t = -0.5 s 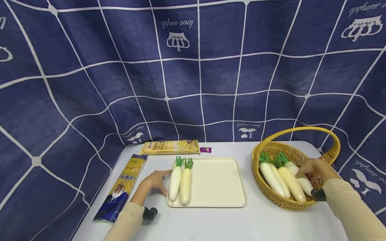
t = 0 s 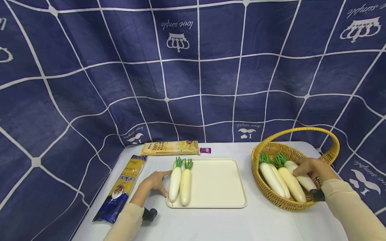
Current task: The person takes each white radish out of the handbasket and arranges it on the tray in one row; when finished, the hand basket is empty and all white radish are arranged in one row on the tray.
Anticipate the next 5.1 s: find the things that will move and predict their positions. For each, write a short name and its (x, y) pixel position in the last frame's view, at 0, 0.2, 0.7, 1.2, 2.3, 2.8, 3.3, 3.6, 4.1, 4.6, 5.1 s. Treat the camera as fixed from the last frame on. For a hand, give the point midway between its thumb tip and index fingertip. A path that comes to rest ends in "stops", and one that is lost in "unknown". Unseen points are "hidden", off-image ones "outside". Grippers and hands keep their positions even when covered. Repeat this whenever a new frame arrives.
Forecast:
white radish with green leaves: (299, 174) (298, 173) (297, 169) (291, 164) (297, 176) (296, 180) (287, 185) (281, 185) (263, 187) (242, 184) (229, 179)

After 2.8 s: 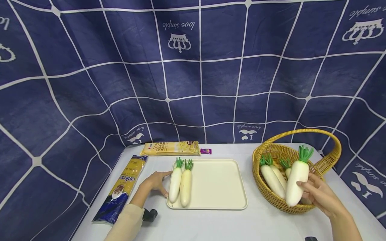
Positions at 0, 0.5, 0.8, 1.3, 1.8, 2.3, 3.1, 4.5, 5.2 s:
white radish with green leaves: (297, 182) (288, 187) (281, 187) (264, 189) (243, 186) (229, 180) (212, 177) (201, 185) (197, 185)
right hand: (299, 179) (291, 183) (284, 183) (265, 184) (243, 181) (229, 176) (211, 174) (199, 183) (196, 181)

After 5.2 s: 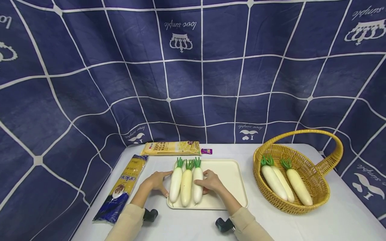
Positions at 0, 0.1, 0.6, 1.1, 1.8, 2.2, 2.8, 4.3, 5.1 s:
right hand: (197, 181) (196, 181) (196, 182) (204, 182) (233, 182) (255, 177) (272, 177) unknown

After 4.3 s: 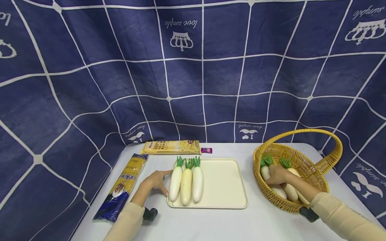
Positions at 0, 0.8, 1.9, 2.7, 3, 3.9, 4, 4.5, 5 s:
white radish with green leaves: hidden (274, 181) (281, 179) (281, 178) (276, 178) (241, 178) (238, 177) (227, 178) (217, 181)

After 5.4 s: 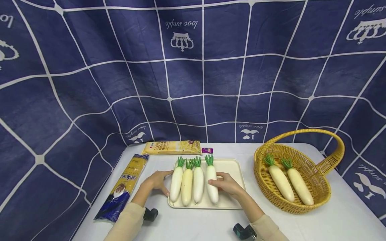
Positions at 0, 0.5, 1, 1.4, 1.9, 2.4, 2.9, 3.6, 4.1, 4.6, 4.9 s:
right hand: (209, 181) (205, 183) (206, 184) (207, 182) (209, 185) (209, 186) (211, 186) (232, 183) (267, 181) (281, 176) (283, 177)

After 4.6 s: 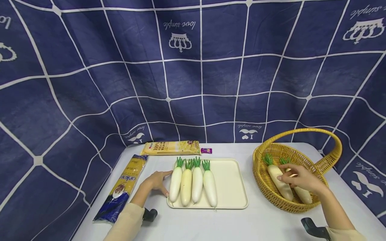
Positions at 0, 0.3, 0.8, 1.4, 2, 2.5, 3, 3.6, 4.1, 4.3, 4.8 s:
cream radish with green leaves: (280, 181) (280, 181) (280, 181) (280, 181) (280, 182) (280, 182) (281, 181) (283, 171) (285, 173) (284, 175) (284, 182)
right hand: (280, 176) (282, 176) (283, 177) (280, 178) (279, 178) (279, 180) (281, 175) (283, 167) (287, 169) (287, 172) (287, 178)

